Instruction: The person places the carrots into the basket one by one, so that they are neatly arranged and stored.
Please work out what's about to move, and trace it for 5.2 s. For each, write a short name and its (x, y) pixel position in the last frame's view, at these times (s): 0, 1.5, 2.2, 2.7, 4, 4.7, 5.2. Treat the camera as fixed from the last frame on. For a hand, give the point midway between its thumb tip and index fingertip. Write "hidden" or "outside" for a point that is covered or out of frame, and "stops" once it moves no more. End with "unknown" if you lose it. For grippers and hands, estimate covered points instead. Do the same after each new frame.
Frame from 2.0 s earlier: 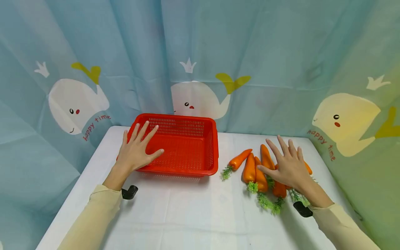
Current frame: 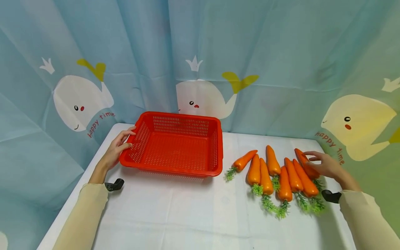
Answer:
orange toy carrot: (307, 165) (309, 155) (306, 140) (291, 136) (198, 125) (161, 139) (154, 147)
right hand: (312, 160) (312, 153) (313, 135) (297, 131) (201, 120) (165, 132) (158, 141)

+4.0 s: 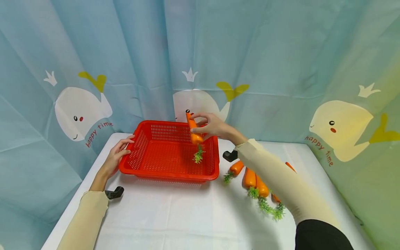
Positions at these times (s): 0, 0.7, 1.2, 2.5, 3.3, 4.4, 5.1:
orange toy carrot: (195, 131) (160, 145) (152, 153) (147, 155) stops
right hand: (198, 126) (163, 139) (156, 147) (153, 150) (168, 142) (248, 142) (292, 155)

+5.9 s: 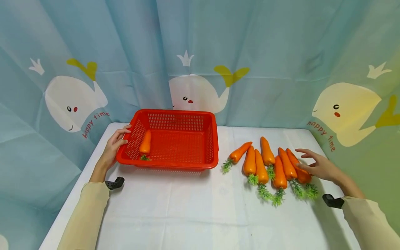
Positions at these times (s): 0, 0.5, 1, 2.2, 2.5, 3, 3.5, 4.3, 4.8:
orange toy carrot: (299, 168) (299, 168) (299, 167) (300, 168) (305, 162) (311, 149) (315, 139) (289, 123) (249, 113)
right hand: (303, 158) (301, 163) (302, 162) (303, 162) (306, 157) (314, 143) (319, 133) (295, 117) (255, 107)

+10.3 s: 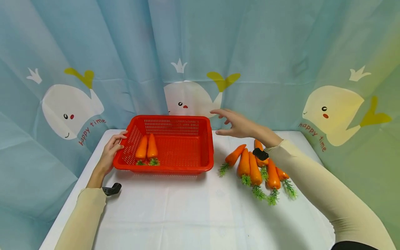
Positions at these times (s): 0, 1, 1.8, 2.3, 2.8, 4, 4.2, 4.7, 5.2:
orange toy carrot: (281, 171) (281, 171) (280, 165) (280, 166) (282, 165) (290, 143) (288, 142) (285, 136) (265, 127)
right hand: (221, 123) (278, 139) (285, 159) (285, 160) (286, 161) (297, 138) (296, 136) (293, 130) (272, 121)

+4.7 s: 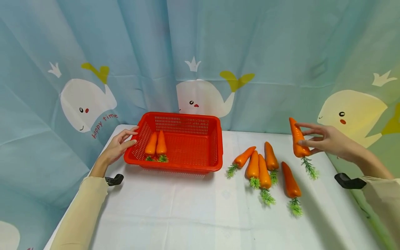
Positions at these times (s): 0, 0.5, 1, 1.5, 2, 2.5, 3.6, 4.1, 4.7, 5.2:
orange toy carrot: (299, 140) (278, 129) (243, 121) (207, 122) (185, 128) (173, 139) (170, 147) stops
right hand: (308, 134) (286, 124) (248, 115) (211, 117) (189, 124) (177, 133) (174, 141) (174, 142) (184, 136) (203, 131)

